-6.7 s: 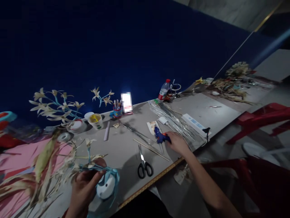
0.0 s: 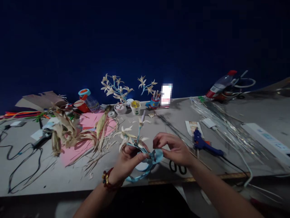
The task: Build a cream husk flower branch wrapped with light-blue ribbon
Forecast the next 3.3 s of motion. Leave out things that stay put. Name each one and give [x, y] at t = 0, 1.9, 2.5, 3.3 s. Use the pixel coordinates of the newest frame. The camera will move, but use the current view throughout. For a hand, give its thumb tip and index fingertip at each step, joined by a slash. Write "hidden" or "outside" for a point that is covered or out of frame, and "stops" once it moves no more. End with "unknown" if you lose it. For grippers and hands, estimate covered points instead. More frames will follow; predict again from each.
cream husk flower branch: [135, 143] [125, 139] [125, 134] [128, 137]
light-blue ribbon: [153, 161] [165, 161] [154, 169] [151, 173]
left hand: [149, 154]/[148, 154] [136, 144]/[132, 145] [138, 139]/[137, 139] [139, 137]/[138, 138]
right hand: [159, 152]/[160, 154] [179, 147]/[170, 148] [172, 146]/[161, 138] [143, 144]/[145, 146]

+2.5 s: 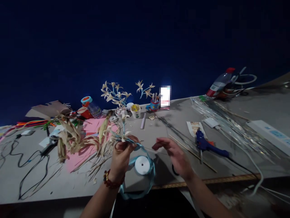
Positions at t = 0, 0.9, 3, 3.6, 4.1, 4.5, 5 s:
cream husk flower branch: [124, 138] [127, 140] [127, 146] [128, 143] [130, 144] [126, 145] [128, 143]
light-blue ribbon: [152, 171] [150, 176] [154, 176] [155, 169] [157, 163] [158, 165] [158, 158]
left hand: [136, 142]/[135, 142] [138, 141]/[138, 142] [140, 143]/[140, 144] [140, 144]/[141, 143] [142, 150]/[144, 152] [142, 151]/[140, 154] [143, 150]/[142, 153]
right hand: [170, 148]/[160, 141] [142, 147]/[144, 149] [152, 153]/[147, 151] [158, 150]/[155, 151] [151, 149]/[154, 149] [148, 152]/[150, 153] [147, 154]/[147, 158]

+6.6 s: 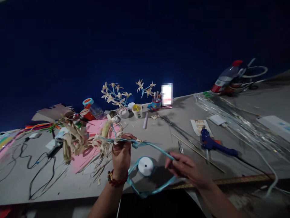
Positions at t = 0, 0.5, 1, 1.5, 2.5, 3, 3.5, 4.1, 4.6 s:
cream husk flower branch: [118, 139] [118, 138] [124, 140] [125, 143] [124, 155] [125, 155] [126, 150] [129, 148] [131, 151]
light-blue ribbon: [170, 159] [163, 170] [156, 172] [157, 170] [155, 166] [157, 167] [157, 167] [161, 179] [160, 188]
left hand: [131, 140]/[130, 141] [131, 138]/[129, 139] [137, 143]/[137, 142] [139, 143]/[139, 142] unknown
right hand: [170, 155]/[167, 163] [161, 158]/[161, 164] [149, 148]/[144, 150] [150, 149]/[144, 150] [151, 153]/[153, 156] [152, 156]/[153, 156] [152, 153]/[154, 155] [155, 154]/[152, 155] [154, 158]/[151, 159]

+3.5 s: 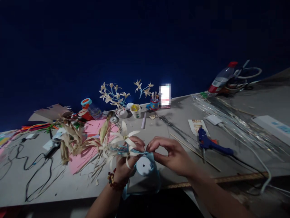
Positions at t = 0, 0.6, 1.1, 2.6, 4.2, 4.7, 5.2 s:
cream husk flower branch: [124, 150] [127, 148] [129, 151] [136, 152] [131, 155] [131, 158] [132, 158]
light-blue ribbon: [155, 167] [159, 178] [158, 188] [103, 176] [101, 175] hidden hidden
right hand: [150, 153]/[151, 155] [153, 154]/[150, 155] [152, 158]/[149, 159] [160, 159]/[155, 159] [154, 160]/[149, 159] [155, 166]/[150, 167] [158, 165]/[154, 168]

